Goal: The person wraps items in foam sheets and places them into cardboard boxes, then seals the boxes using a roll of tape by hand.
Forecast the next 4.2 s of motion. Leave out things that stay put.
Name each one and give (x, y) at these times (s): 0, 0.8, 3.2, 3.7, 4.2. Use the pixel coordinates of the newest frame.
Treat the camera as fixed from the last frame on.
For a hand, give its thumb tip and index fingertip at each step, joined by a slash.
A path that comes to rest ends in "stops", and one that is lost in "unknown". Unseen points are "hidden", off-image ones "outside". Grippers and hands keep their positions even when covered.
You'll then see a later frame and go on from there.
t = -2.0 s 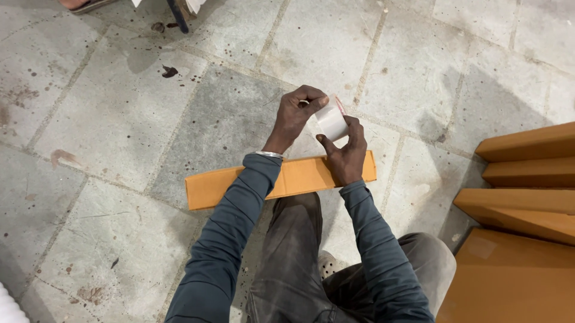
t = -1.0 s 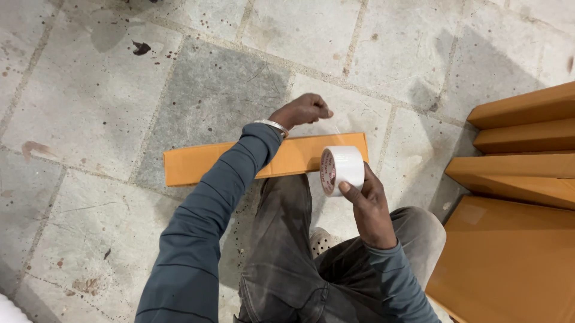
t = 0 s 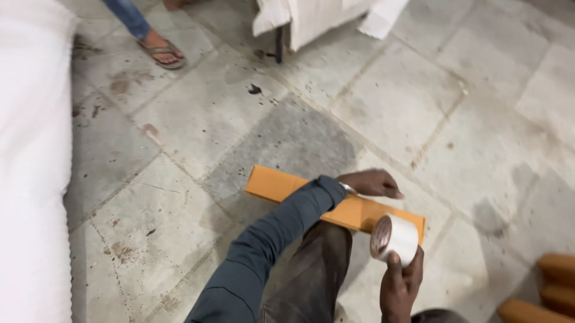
roll of clear tape: (394, 240) (404, 231) hidden hidden hidden
flat orange cardboard box: (334, 205) (345, 202) (351, 229) (353, 203) (345, 202)
left hand: (400, 199)/(393, 196) (373, 220)/(383, 192) (388, 218)/(390, 213) (382, 221)/(383, 216) (389, 228)/(386, 220)
right hand: (394, 253)/(400, 240) (402, 242)/(436, 227) (368, 217)/(369, 211) (368, 211)/(373, 206) (366, 228)/(380, 220)

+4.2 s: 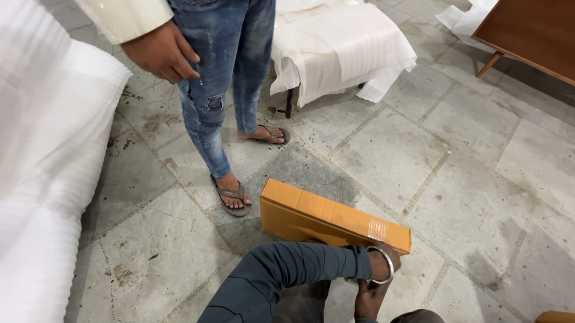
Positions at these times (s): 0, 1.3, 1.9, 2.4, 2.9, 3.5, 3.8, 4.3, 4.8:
roll of clear tape: hidden (355, 308) (406, 224) (408, 225) (414, 240) (388, 289) (362, 299) (359, 300) (442, 304)
flat orange cardboard box: (332, 221) (330, 219) (330, 229) (329, 226) (327, 236) (337, 249) (330, 255) (327, 252) (328, 235)
left hand: (379, 271)/(376, 264) (377, 267)/(378, 264) (395, 283)/(402, 274) (400, 279)/(402, 271) (385, 276)/(379, 271) (405, 262)/(391, 255) (400, 265)/(374, 263) (401, 267)/(375, 250) (306, 250)/(330, 219)
right hand: (359, 273)/(372, 266) (366, 292)/(367, 292) (382, 220)/(383, 223) (384, 223)/(386, 226) (389, 238)/(390, 240) (395, 289)/(401, 288) (381, 303)/(384, 304) (383, 298)/(383, 300) (462, 305)/(467, 302)

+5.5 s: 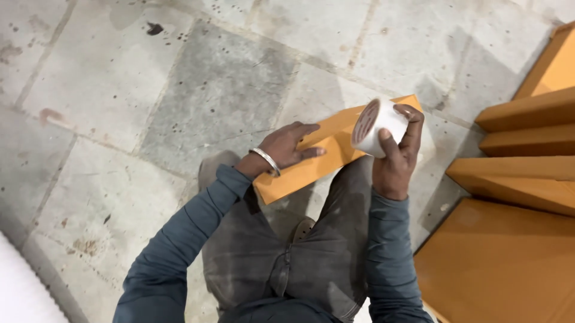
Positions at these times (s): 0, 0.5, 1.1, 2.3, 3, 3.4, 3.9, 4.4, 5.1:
roll of clear tape: (379, 127) (309, 166) (330, 197) (308, 177) (303, 187) hidden hidden hidden (313, 172)
flat orange cardboard box: (337, 146) (335, 145) (335, 145) (332, 132) (334, 114) (323, 112) (331, 96) (337, 94) (338, 95)
left hand: (323, 157)/(315, 126) (301, 136)/(297, 136) (291, 133)/(289, 140) (281, 153)/(279, 136) (281, 156)/(263, 115) (308, 154)/(304, 139) (323, 135)/(318, 134) (315, 137)/(315, 129) (320, 143)/(319, 138)
right hand: (386, 128)/(400, 110) (304, 180)/(320, 129) (323, 207)/(330, 185) (307, 177)/(309, 163) (299, 176)/(298, 176) (302, 152)/(301, 143) unknown

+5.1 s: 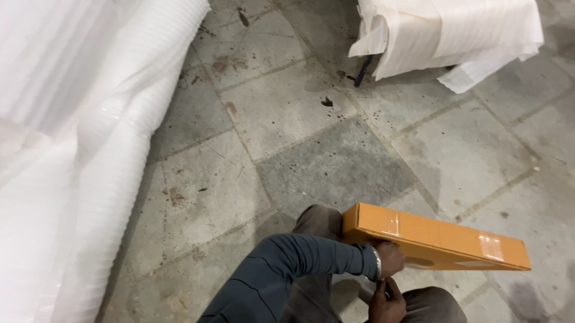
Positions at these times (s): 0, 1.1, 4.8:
roll of clear tape: (369, 291) (365, 273) hidden
flat orange cardboard box: (436, 240) (425, 257) outside
left hand: (391, 270)/(392, 265) (398, 237)/(365, 239) outside
right hand: (383, 278)/(385, 279) (362, 275)/(374, 270) (339, 88)/(348, 83)

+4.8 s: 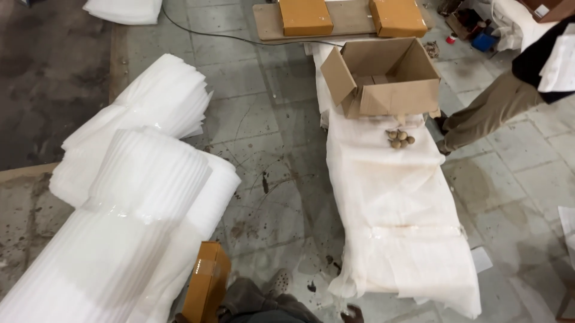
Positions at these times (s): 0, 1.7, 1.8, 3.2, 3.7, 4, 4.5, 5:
roll of clear tape: hidden (330, 158) (328, 154) hidden hidden hidden (260, 158) (266, 148)
flat orange cardboard box: (207, 283) hidden (238, 78) outside outside (336, 10) (359, 16) (359, 16)
right hand: (339, 299)/(349, 290) (324, 157)/(329, 153) (321, 156)/(326, 153) unknown

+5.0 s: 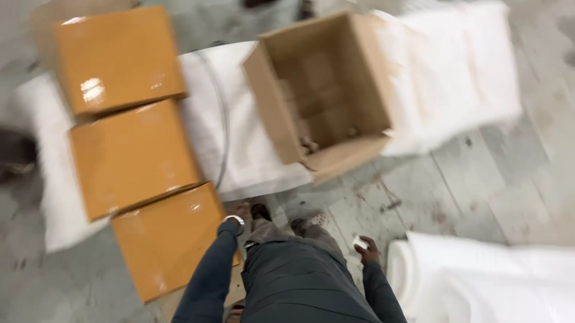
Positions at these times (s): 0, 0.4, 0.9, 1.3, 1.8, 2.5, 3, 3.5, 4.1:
roll of clear tape: (360, 243) (360, 240) (364, 227) (380, 198) (458, 169) outside outside outside outside
left hand: (250, 205)/(249, 206) (272, 169)/(271, 169) (328, 139)/(322, 143) (363, 98)/(354, 100) (459, 58)/(447, 63) outside outside outside outside
right hand: (354, 243)/(360, 236) (358, 236)/(361, 231) (365, 222)/(368, 220) (384, 193)/(387, 194) (459, 165)/(458, 167) outside outside outside outside

